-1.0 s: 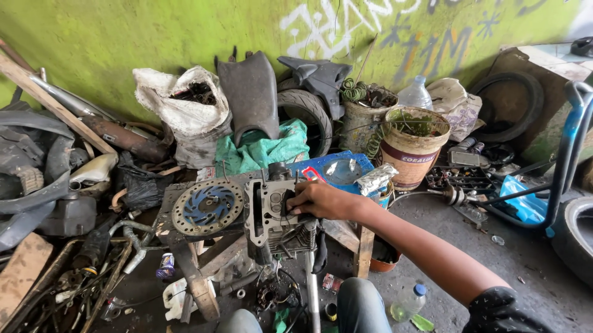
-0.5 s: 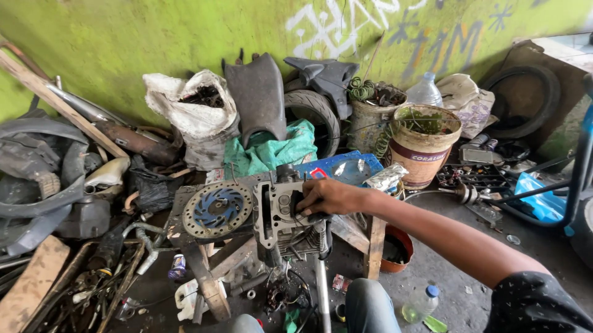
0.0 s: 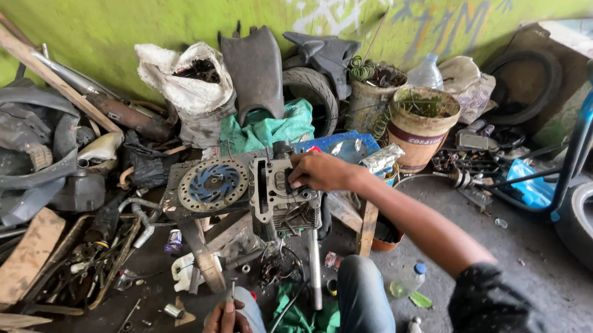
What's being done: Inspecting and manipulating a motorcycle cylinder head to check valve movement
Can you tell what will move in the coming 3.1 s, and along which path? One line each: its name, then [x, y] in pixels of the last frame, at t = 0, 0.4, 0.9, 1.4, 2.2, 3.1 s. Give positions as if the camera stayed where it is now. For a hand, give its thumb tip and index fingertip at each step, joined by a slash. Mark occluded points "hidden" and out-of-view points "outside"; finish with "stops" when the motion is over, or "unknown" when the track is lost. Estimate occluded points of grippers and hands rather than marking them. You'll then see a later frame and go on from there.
metal engine valve: [233, 290] [254, 266] [265, 272] [262, 275] [248, 278] [234, 289]
small black piece of sandpaper: [291, 179] [278, 248] [254, 267] [250, 278] [253, 306] [280, 306]
left hand: [229, 306]/[241, 307] [249, 284]/[263, 283] [264, 284]/[279, 300] [262, 295]/[276, 300] [257, 312]/[241, 312] [243, 301]/[245, 294]
right hand: [295, 182]/[289, 185] [289, 255]/[282, 256] [267, 264]/[259, 270] [259, 277]/[264, 290] [257, 303]/[250, 314] [291, 308]/[290, 315]

